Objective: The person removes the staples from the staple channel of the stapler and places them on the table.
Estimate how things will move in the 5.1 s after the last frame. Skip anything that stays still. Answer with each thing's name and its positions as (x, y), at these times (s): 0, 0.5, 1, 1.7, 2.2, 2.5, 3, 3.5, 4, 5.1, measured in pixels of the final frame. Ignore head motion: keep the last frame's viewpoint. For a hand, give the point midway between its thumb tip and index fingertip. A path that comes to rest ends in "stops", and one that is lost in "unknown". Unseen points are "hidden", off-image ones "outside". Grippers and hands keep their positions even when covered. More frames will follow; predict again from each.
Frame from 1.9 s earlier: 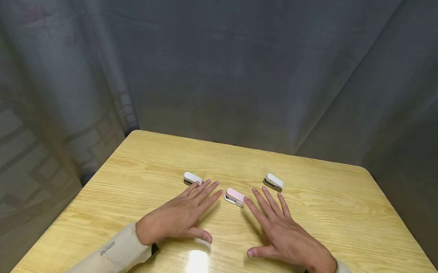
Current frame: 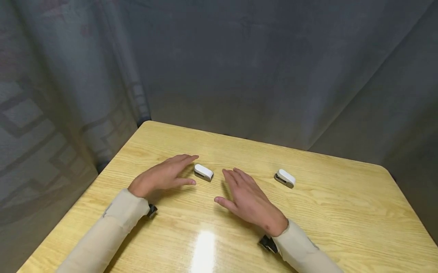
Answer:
white and gray mini stapler: (204, 172) (204, 172) (205, 174) (204, 172) (207, 174) (211, 183) (231, 210) (244, 222) (249, 223) (245, 217)
left hand: (197, 171) (197, 170) (199, 171) (198, 176) (198, 180) (199, 188) (216, 214) (227, 226) (231, 227) (232, 224)
right hand: (221, 186) (215, 181) (209, 180) (209, 180) (209, 184) (211, 192) (232, 219) (243, 233) (248, 232) (243, 225)

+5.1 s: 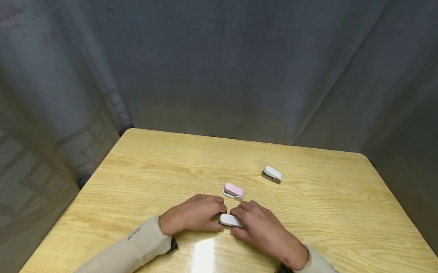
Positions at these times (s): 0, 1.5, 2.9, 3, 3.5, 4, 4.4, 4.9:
right hand: (234, 226) (229, 227) (238, 227) (240, 227) (243, 229) (237, 223) (233, 227) (233, 232)

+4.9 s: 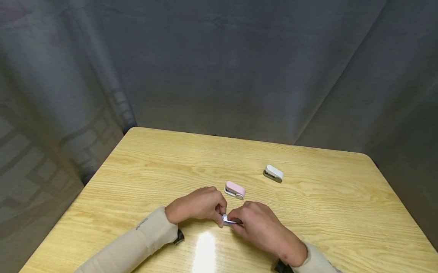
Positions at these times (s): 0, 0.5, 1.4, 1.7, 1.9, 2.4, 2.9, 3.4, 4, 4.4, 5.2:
left hand: (223, 226) (223, 226) (224, 226) (224, 226) (224, 226) (223, 226) (224, 226) (224, 225) (224, 226) (224, 226) (218, 217)
right hand: (234, 229) (231, 229) (228, 222) (231, 225) (231, 226) (228, 222) (227, 221) (232, 217) (231, 244) (234, 255) (237, 249)

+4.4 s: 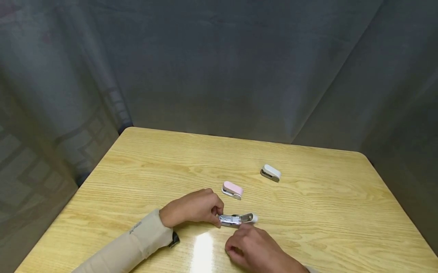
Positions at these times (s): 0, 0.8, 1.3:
left hand: (222, 226) (216, 218) (223, 193)
right hand: (233, 256) (235, 250) (248, 193)

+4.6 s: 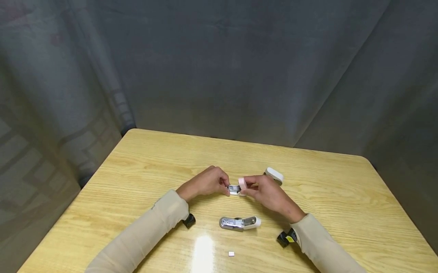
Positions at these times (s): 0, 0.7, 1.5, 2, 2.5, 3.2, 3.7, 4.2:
right hand: (242, 191) (247, 191) (244, 181) (235, 188) stops

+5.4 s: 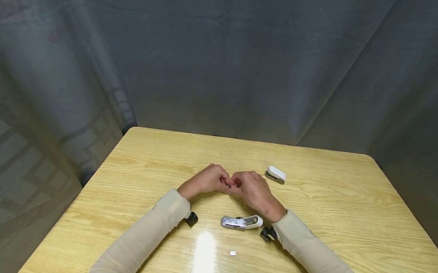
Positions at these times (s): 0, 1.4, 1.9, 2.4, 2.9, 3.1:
small silver strip of staples: hidden (251, 192) (252, 206) stops
right hand: (232, 189) (256, 196) (257, 209) (256, 214) (258, 212) (267, 204)

